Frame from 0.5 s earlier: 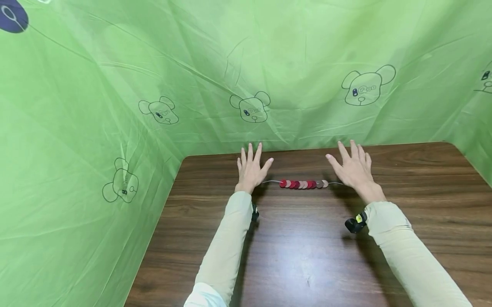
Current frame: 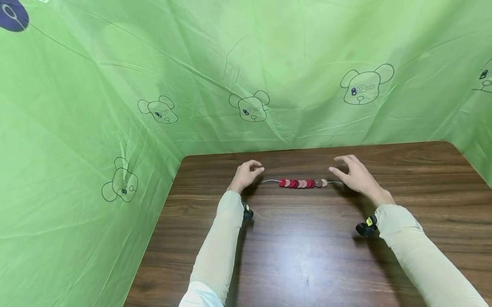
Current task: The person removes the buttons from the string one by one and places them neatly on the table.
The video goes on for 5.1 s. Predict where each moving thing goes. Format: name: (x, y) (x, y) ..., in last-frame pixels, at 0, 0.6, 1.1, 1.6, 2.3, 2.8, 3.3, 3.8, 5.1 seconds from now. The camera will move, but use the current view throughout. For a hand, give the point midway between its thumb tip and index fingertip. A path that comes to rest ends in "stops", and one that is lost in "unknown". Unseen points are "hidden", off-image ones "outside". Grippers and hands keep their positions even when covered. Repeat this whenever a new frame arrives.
light pink button: (324, 182) (324, 182) (323, 183) (323, 179) (321, 180) (321, 179) (321, 179) (322, 179) (332, 178)
left hand: (262, 168) (266, 182) (263, 183) (256, 181) (260, 179) (259, 178) stops
right hand: (333, 164) (336, 183) (336, 183) (338, 180) (334, 180) (329, 178) (321, 179) (321, 180) (333, 178)

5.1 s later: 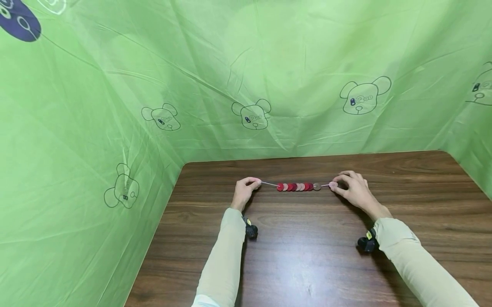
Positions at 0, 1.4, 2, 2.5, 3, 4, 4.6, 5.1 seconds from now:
light pink button: (333, 185) (344, 185) (351, 181) (342, 177) (322, 180) (281, 197) (273, 206) (272, 208)
right hand: (334, 185) (344, 186) (352, 181) (342, 178) (321, 181) (280, 198) (272, 207) (270, 209)

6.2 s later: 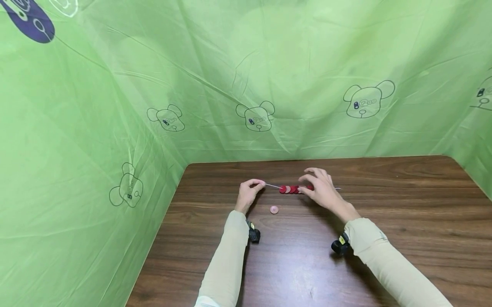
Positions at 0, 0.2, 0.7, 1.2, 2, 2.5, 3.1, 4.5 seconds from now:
gray-brown button: (319, 189) (319, 189) (319, 189) (318, 189) (321, 188) (326, 188) (332, 188) (340, 186)
right hand: (299, 186) (308, 184) (318, 187) (319, 189) (321, 189) (326, 189) (332, 189) (341, 187)

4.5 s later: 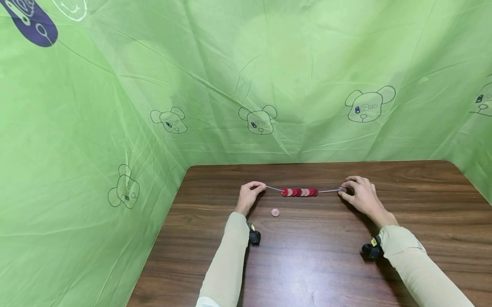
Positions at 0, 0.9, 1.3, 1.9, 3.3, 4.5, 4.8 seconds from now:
gray-brown button: (342, 189) (347, 189) (350, 187) (352, 180) (305, 180) (280, 203) (277, 208)
right hand: (342, 191) (347, 191) (352, 189) (354, 180) (305, 182) (279, 205) (276, 210)

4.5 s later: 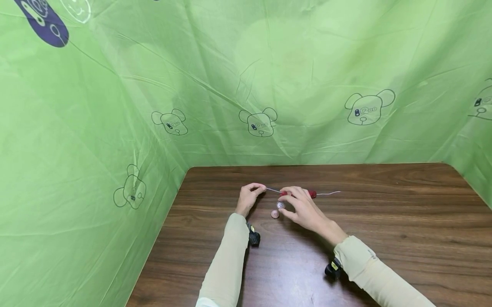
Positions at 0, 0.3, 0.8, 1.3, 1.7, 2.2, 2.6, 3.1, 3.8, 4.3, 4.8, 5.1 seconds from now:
gray-brown button: (281, 206) (278, 210) (276, 218) (275, 223) stops
right hand: (279, 207) (277, 212) (274, 221) (272, 224) (272, 225) (271, 225) (274, 219) (281, 206) (300, 194) (310, 194) stops

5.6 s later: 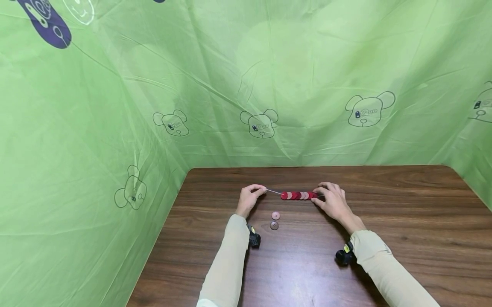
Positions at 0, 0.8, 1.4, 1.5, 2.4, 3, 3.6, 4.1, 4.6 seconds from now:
dark magenta button: (314, 195) (316, 195) (321, 195) (323, 195) (331, 194) (336, 194) (339, 193) (342, 194) (345, 194)
right hand: (314, 197) (315, 198) (321, 197) (322, 197) (330, 197) (336, 196) (339, 196) (342, 196) (345, 196)

